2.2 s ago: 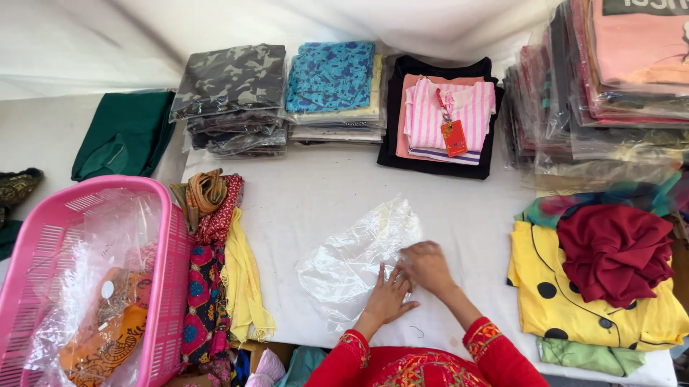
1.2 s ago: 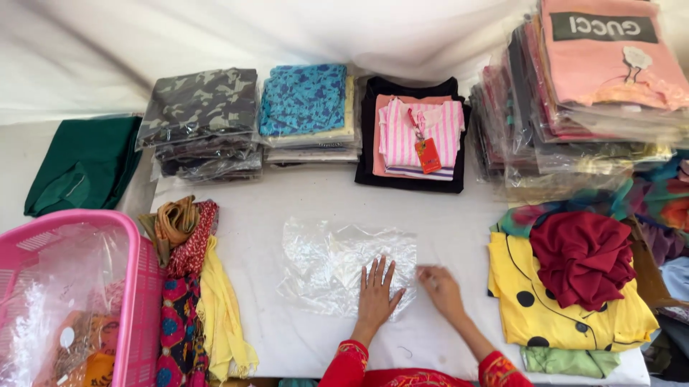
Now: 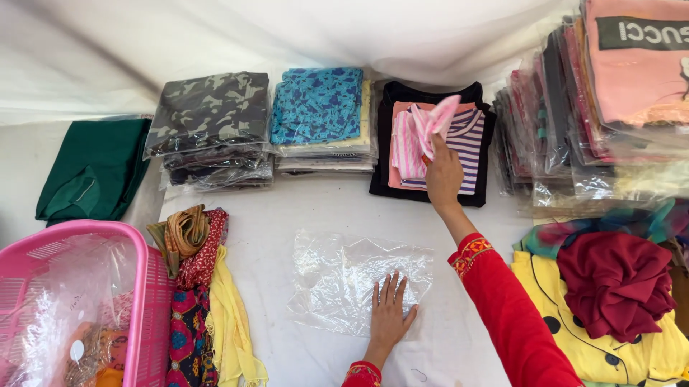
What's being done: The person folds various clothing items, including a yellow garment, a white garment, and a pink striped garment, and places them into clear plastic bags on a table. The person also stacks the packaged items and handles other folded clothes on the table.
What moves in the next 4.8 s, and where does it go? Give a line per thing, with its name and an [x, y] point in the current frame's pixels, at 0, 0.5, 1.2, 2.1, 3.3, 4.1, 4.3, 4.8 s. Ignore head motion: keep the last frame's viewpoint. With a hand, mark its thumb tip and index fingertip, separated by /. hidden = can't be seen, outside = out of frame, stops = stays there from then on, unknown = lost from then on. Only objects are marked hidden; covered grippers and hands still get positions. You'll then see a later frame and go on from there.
clear plastic bag: [361, 284] [361, 284] [361, 284] [361, 284] [361, 284] [347, 292] stops
pink and white striped garment with red tag: [422, 134] [418, 137] [435, 131] [409, 271] [410, 277] [452, 304] [454, 306] [430, 305]
left hand: [417, 306]/[402, 277] [415, 305]/[402, 277] [415, 306]/[401, 278] [423, 318]/[403, 284] [408, 303]/[395, 283] [402, 294]/[404, 286] [390, 282]/[394, 277] [407, 304]/[398, 289]
right hand: [432, 159]/[435, 139] [396, 169]/[422, 142] [430, 154]/[443, 149] [409, 289]/[419, 283] [422, 279]/[400, 267] [459, 313]/[456, 291] [462, 313]/[460, 293] [439, 314]/[438, 295]

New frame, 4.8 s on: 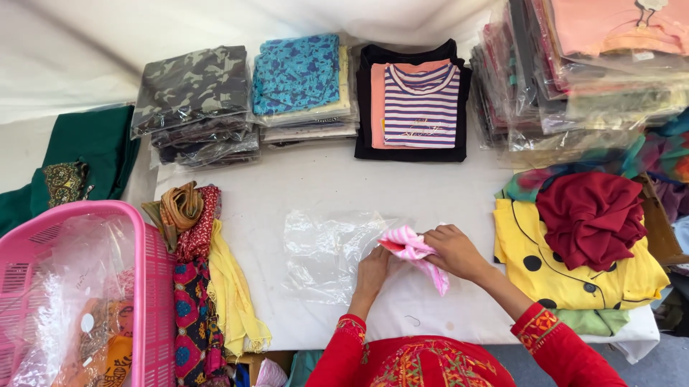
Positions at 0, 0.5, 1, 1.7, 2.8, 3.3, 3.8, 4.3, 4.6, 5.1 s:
clear plastic bag: [340, 255] [335, 255] [340, 238] [351, 231] [363, 240] [353, 245] [366, 250] stops
pink and white striped garment with red tag: [417, 250] [432, 257] [422, 252] [394, 242] [390, 255] [364, 255] [381, 254] [336, 241] [335, 240] [328, 241]
left hand: [398, 258]/[389, 245] [389, 250]/[392, 246] [391, 253]/[394, 244] [425, 272]/[431, 262] [335, 292]/[335, 280] [343, 293]/[353, 286] [373, 288]/[373, 281] [373, 290]/[370, 282] [375, 291]/[370, 282] [371, 298]/[367, 289]
right hand: [426, 258]/[424, 241] [436, 263]/[433, 245] [433, 257]/[420, 239] [405, 260]/[404, 241] [390, 275]/[375, 262] [371, 266]/[362, 247] [387, 279]/[383, 251] [344, 262]/[334, 235] [340, 272]/[327, 247] [366, 271]/[356, 242]

